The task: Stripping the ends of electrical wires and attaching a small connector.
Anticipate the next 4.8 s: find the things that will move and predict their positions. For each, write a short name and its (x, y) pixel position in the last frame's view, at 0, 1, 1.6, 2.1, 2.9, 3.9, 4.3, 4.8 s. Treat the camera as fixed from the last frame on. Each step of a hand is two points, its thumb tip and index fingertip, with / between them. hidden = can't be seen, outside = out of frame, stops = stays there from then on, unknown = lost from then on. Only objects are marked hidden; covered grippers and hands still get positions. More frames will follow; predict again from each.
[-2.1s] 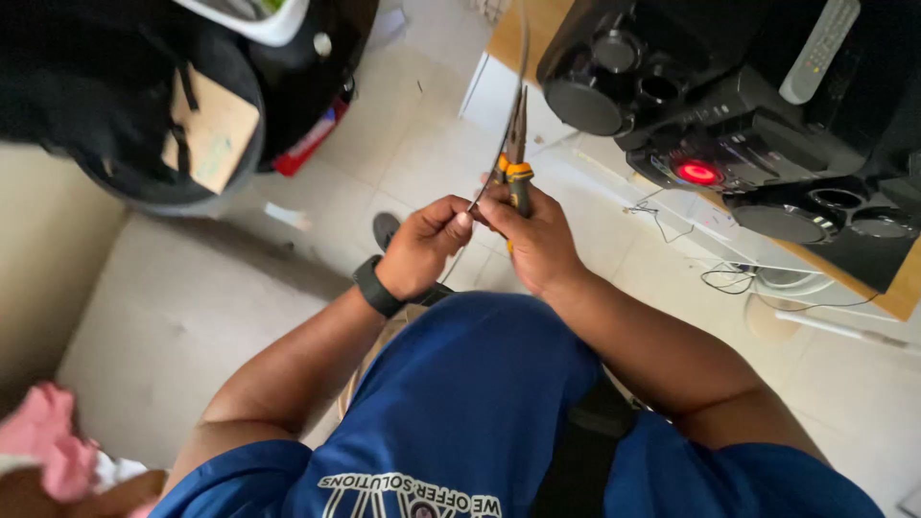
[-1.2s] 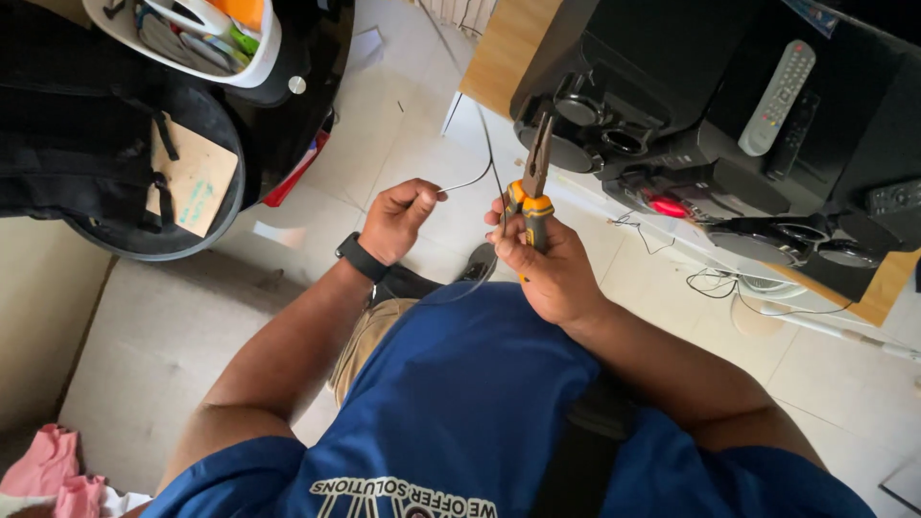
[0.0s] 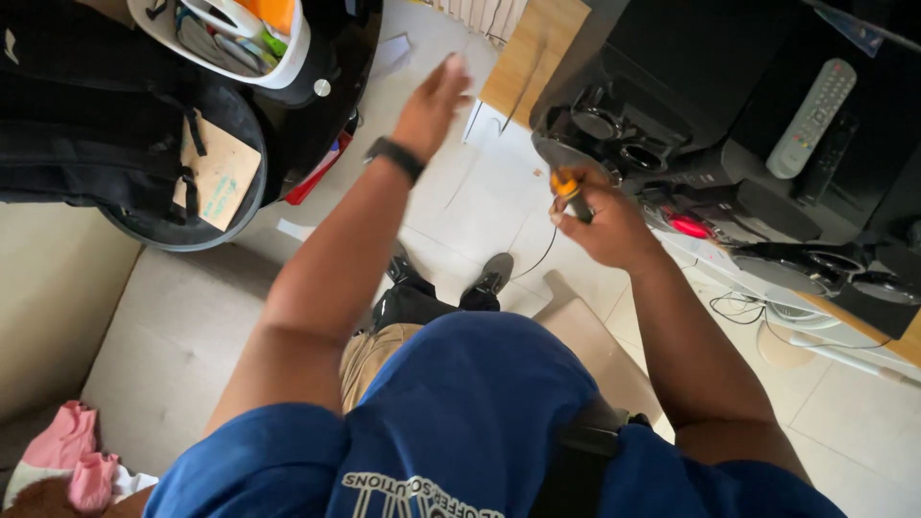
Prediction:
orange and black long-nose pliers: (567, 187) (515, 186) (516, 205) (508, 211) (488, 224) (469, 235) (478, 230) (474, 224)
thin black cable: (553, 237) (462, 157) (472, 159) (476, 179) (474, 180) (449, 188) (462, 185) (453, 209)
left hand: (458, 67)/(458, 59) (466, 184)/(473, 156) (471, 178)/(480, 152) (473, 195)/(482, 173) (466, 215)/(484, 179) (446, 218)/(464, 177) (450, 212)/(478, 174) (423, 227)/(447, 237)
right hand: (554, 219)/(558, 211) (503, 228)/(500, 216) (527, 238)/(513, 214) (546, 234)/(527, 214) (536, 238)/(506, 224) (502, 254)/(470, 247) (497, 254)/(478, 220) (467, 251)/(457, 241)

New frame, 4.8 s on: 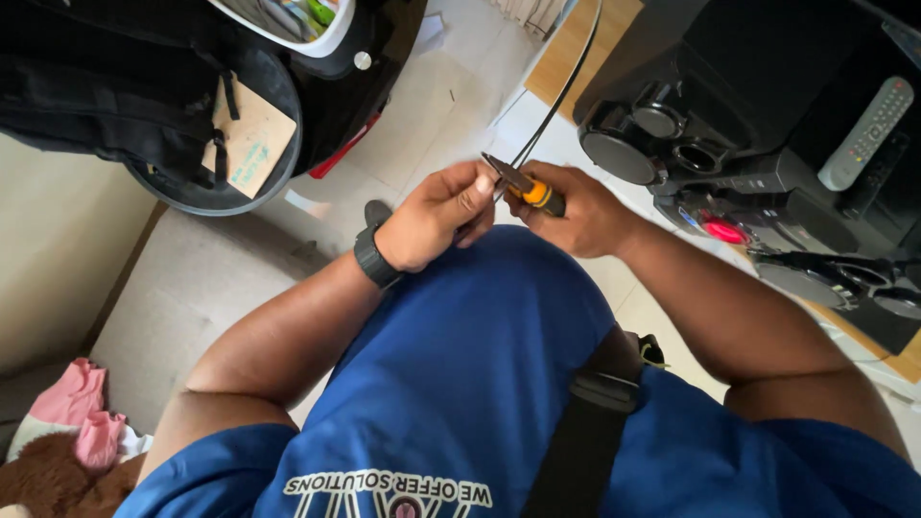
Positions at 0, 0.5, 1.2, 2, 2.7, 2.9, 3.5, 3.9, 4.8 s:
orange and black long-nose pliers: (530, 187) (518, 205) (553, 218) (510, 169) (500, 191) (481, 201) (594, 94) (585, 118) (569, 202)
thin black cable: (512, 167) (508, 177) (487, 187) (497, 59) (424, 100) (446, 114) (427, 159) (243, 271) (444, 191)
thin wire strand: hidden hidden (492, 210) (463, 213) (458, 134) stops
left hand: (483, 179)/(503, 195) (484, 204)/(488, 225) (479, 205)/(477, 226) (499, 68)/(508, 83) (415, 53)/(441, 57) (414, 21)/(463, 27) (259, 271)/(267, 268) (204, 304)/(191, 301) (459, 210)/(469, 208)
right hand: (518, 214)/(509, 203) (513, 237)/(495, 219) (565, 249)/(531, 204) (474, 182)/(477, 173) (484, 196)/(479, 180) (459, 230)/(445, 213) (613, 33)/(607, 36) (593, 62)/(577, 69) (548, 227)/(548, 183)

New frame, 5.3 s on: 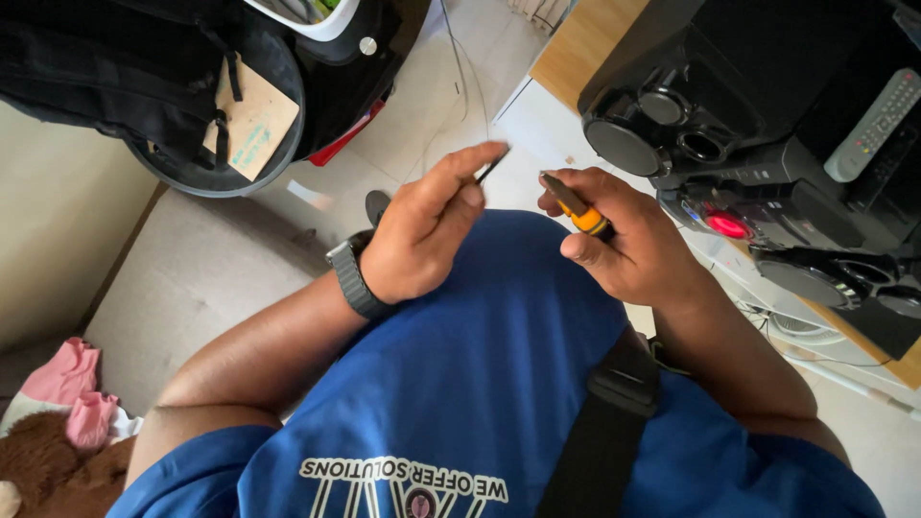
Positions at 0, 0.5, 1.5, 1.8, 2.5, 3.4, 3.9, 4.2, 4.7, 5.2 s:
orange and black long-nose pliers: (581, 211) (571, 214) (542, 212) (542, 211) (544, 214) (546, 219) (542, 221) (540, 231) (537, 238) (521, 235)
thin black cable: (484, 174) (476, 201) (447, 209) (448, 208) (447, 200) (444, 208) (437, 215) (439, 221) (444, 221) (441, 192)
left hand: (479, 194)/(499, 157) (467, 205)/(476, 205) (439, 219)/(437, 208) (446, 220)/(437, 210) (443, 213)/(431, 203) (440, 211)/(429, 198) (437, 200)/(424, 206) (436, 206)/(423, 215) (437, 204)/(425, 217) (429, 195)/(420, 202)
right hand: (559, 247)/(549, 182) (536, 229)/(545, 197) (551, 243)/(569, 223) (544, 241)/(573, 223) (554, 250)/(578, 223) (560, 247)/(584, 231) (544, 238)/(582, 227) (545, 255)/(579, 237) (545, 271)/(566, 246) (515, 263)/(511, 247)

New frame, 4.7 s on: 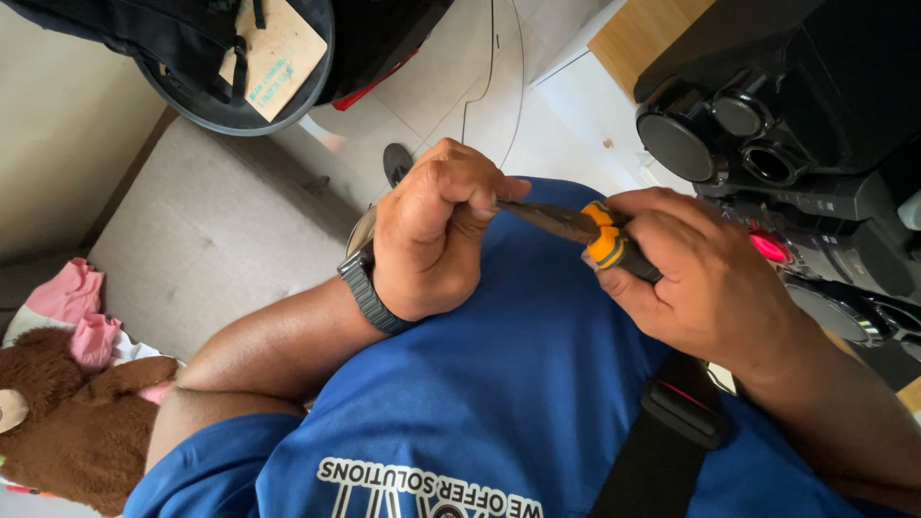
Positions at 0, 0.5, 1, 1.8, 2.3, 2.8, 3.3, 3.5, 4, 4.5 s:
orange and black long-nose pliers: (593, 232) (578, 228) (596, 213) (605, 204) (611, 207) (610, 214) (601, 227) (589, 231) (592, 219) (620, 193)
thin black cable: (497, 203) (499, 170) (506, 178) (506, 187) (515, 172) (519, 182) (521, 179) (522, 176) (520, 160) (500, 112)
left hand: (497, 187)/(485, 203) (491, 176)/(480, 183) (512, 168)/(500, 174) (498, 147)/(491, 152) (515, 174)/(506, 177) (519, 172)/(507, 182) (521, 178)/(510, 188) (521, 176)/(510, 182) (491, 147)/(494, 154) (404, 76)/(421, 81)
right hand: (596, 270)/(624, 245) (568, 258)/(562, 238) (586, 244)/(620, 225) (591, 242)/(618, 214) (597, 251)/(624, 223) (600, 255)/(636, 232) (580, 256)/(606, 231) (569, 257)/(578, 230) (568, 246)/(570, 219) (601, 230)/(595, 207)

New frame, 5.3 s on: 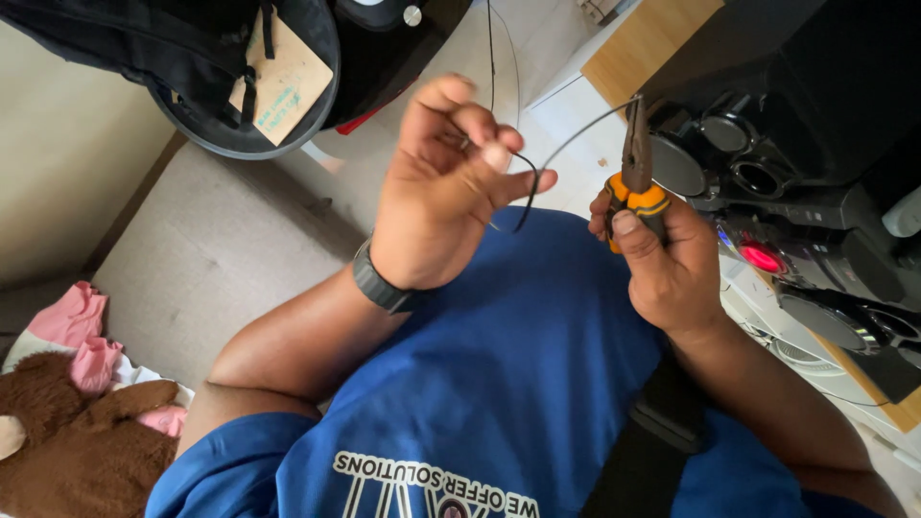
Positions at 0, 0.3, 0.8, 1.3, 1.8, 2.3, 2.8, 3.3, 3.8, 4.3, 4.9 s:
orange and black long-nose pliers: (635, 184) (623, 192) (617, 201) (633, 212) (804, 94) (814, 91) (834, 85) stops
thin black cable: (537, 173) (566, 185) (566, 182) (532, 114) (553, 125) (557, 138) (533, 148) (529, 155) (537, 160) (517, 188) (533, 213)
left hand: (493, 154)/(469, 94) (545, 192)/(554, 143) (552, 196)/(553, 182) (524, 123)/(520, 105) (544, 138)/(537, 123) (544, 146)/(542, 138) (511, 140)/(516, 132) (492, 131)/(462, 57) (512, 152)/(525, 139) (456, 148)/(475, 150) (482, 189)/(488, 179)
right hand: (622, 217)/(606, 198) (612, 223)/(601, 198) (601, 230)/(593, 214) (630, 231)/(630, 209) (773, 123)/(808, 120) (770, 84)/(811, 68) (597, 141)/(614, 127) (600, 144)/(615, 133) (589, 160)/(609, 147) (591, 216)/(637, 211) (608, 243)/(652, 226)

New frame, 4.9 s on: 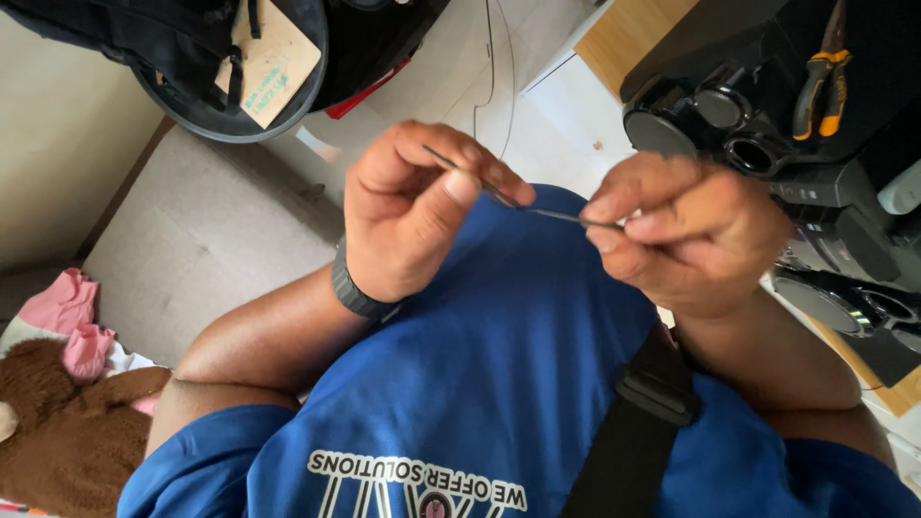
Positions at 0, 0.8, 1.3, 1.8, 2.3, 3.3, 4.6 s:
thin black cable: (518, 207) (537, 200) (559, 184) (563, 183) (555, 180) (569, 170) (561, 167)
left hand: (465, 183)/(470, 173) (504, 185)/(499, 178) (469, 147)/(474, 150) (458, 145)/(469, 155) (539, 205)/(539, 198) (551, 185)/(569, 186) (539, 176)/(543, 176)
right hand: (597, 238)/(641, 219) (572, 198)/(576, 182) (626, 167)/(636, 159) (640, 170)/(660, 153) (608, 170)/(634, 159) (681, 147)/(732, 91) (604, 224)/(625, 180)

